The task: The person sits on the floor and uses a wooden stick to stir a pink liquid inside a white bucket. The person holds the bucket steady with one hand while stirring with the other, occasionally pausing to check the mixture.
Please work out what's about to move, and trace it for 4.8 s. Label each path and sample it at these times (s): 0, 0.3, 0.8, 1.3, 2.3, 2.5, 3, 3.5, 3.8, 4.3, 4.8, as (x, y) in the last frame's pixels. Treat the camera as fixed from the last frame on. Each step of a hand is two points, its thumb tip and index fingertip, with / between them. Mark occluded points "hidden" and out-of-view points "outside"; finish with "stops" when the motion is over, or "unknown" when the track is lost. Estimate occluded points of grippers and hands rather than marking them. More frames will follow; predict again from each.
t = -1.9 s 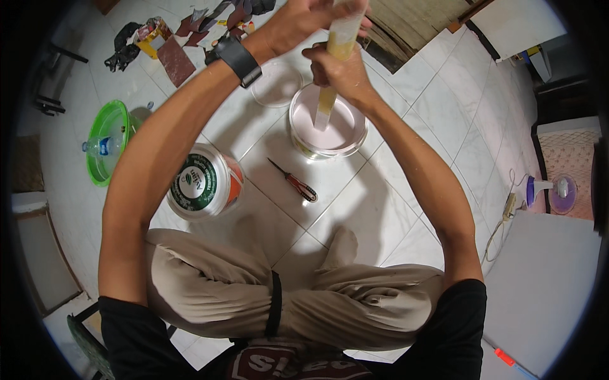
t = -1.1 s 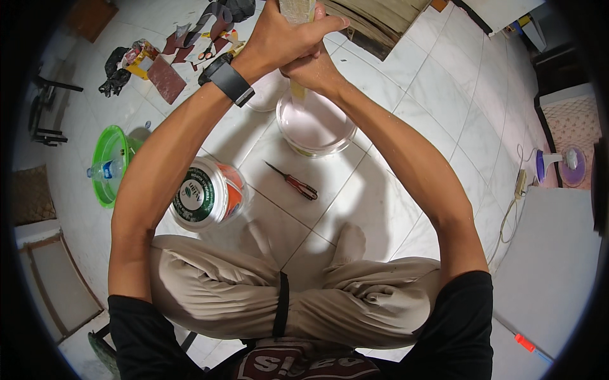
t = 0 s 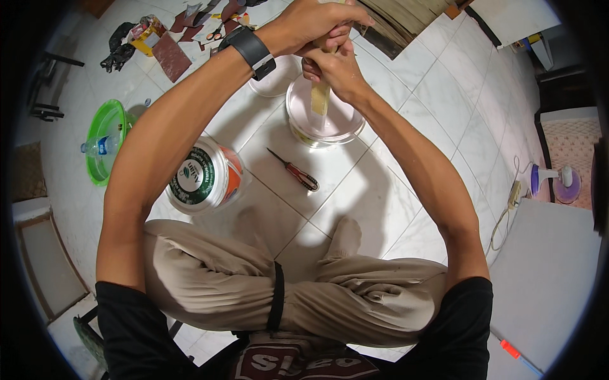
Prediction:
long yellow wooden stirring stick: (322, 90) (317, 79) (312, 79) (313, 89) (327, 96) (311, 83) (315, 86) (309, 88) (334, 91) (332, 86) (338, 88)
left hand: (365, 20)/(345, 25) (367, 11)/(349, 20) (383, 10)/(368, 18) (386, 22)/(373, 33) (374, 23)/(363, 33) (385, 19)/(366, 30) (391, 14)/(378, 25) (381, 15)/(364, 26) (370, 18)/(359, 28) (354, 5)/(343, 16) (364, 11)/(352, 22)
right hand: (298, 55)/(312, 63) (297, 42)/(305, 49) (304, 47)/(311, 55) (305, 48)/(306, 51) (304, 50)/(312, 59) (303, 41)/(309, 47) (311, 48)/(315, 56) (305, 41)/(308, 53) (313, 45)/(319, 51) (303, 39)/(303, 33) (306, 40)/(308, 38)

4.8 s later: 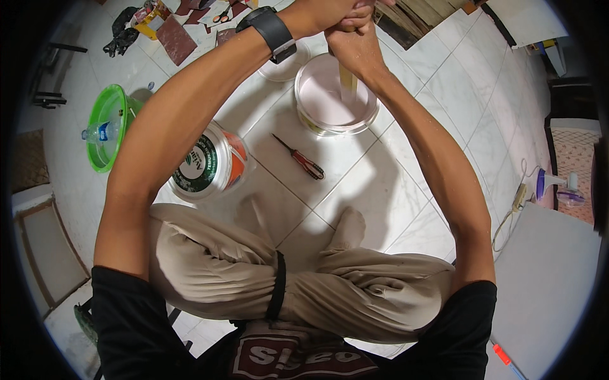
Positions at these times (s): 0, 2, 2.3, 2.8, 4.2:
long yellow wooden stirring stick: (347, 76) (333, 88) (349, 87) (350, 86) (336, 80)
left hand: outside/(365, 6) (418, 4)/(400, 13) (403, 10)/(390, 24) (403, 10)/(393, 23) outside/(371, 9)
right hand: (315, 24)/(317, 22) (333, 38)/(333, 44) (337, 37)/(339, 50) (338, 31)/(343, 50) (318, 22)/(323, 38)

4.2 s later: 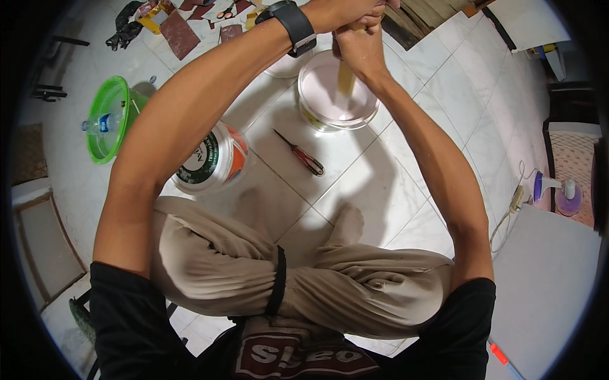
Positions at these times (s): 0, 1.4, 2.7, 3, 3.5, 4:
long yellow wooden stirring stick: (346, 76) (340, 75) (358, 81) (356, 65) (358, 70) (361, 75)
left hand: outside/(384, 10) (401, 3)/(391, 12) (420, 15)/(408, 24) (416, 16)/(408, 21) (408, 11)/(397, 19) (427, 18)/(414, 26)
right hand: (331, 20)/(335, 35) (331, 26)/(332, 25) (348, 25)/(347, 42) (347, 27)/(351, 32) (341, 24)/(346, 30) (354, 22)/(356, 32)

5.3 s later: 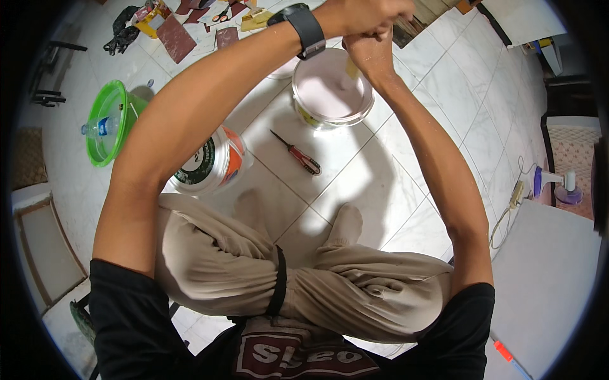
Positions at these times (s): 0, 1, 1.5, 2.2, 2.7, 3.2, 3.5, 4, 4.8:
long yellow wooden stirring stick: (352, 67) (344, 74) (337, 75) (348, 61) (340, 58) (420, 37) (477, 61) (482, 86) (455, 72)
left hand: (405, 11)/(395, 17) (397, 5)/(388, 13) (395, 4)/(385, 12) (406, 10)/(393, 21) (425, 5)/(409, 9) outside (249, 137)/(249, 109) (301, 294)/(308, 267) (303, 292)/(314, 266)
right hand: (336, 23)/(342, 30) (333, 22)/(335, 34) (326, 23)/(327, 27) (335, 23)/(339, 24) (338, 17)/(341, 25) outside/(459, 3) unknown

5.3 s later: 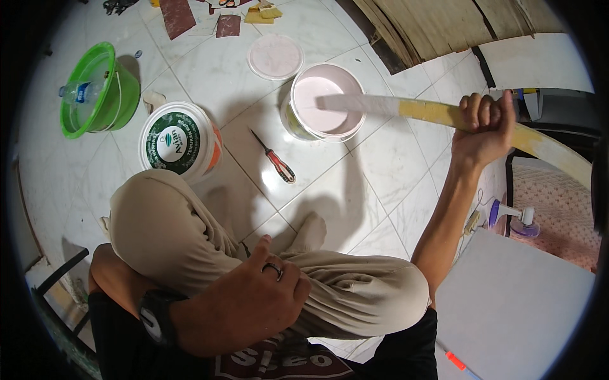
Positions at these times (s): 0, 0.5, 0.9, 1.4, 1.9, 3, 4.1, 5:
long yellow wooden stirring stick: (442, 114) (445, 110) (446, 100) (436, 106) (438, 109) (439, 99) (441, 105) (434, 122)
right hand: (508, 91)/(496, 129) (512, 88)/(501, 125) (531, 88)/(517, 130) (522, 93)/(508, 138) (517, 89)/(504, 136) (507, 74)/(498, 118) (516, 86)/(500, 126) (510, 112)/(493, 148)

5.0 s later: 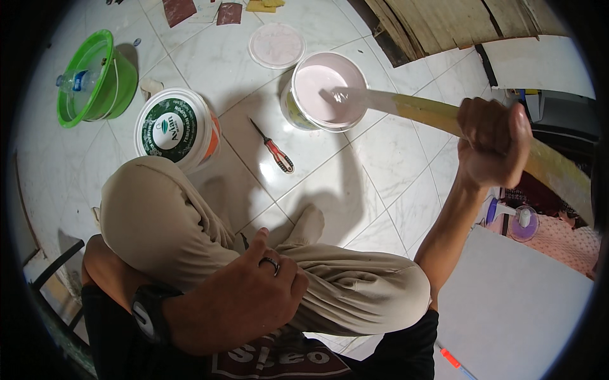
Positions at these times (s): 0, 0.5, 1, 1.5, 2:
long yellow wooden stirring stick: (442, 116) (442, 120) (429, 125) (428, 121) (477, 96)
right hand: (519, 110)/(501, 145) (519, 124)/(500, 159) (508, 123)/(492, 164) (510, 115)/(491, 156) (572, 98)/(558, 134)

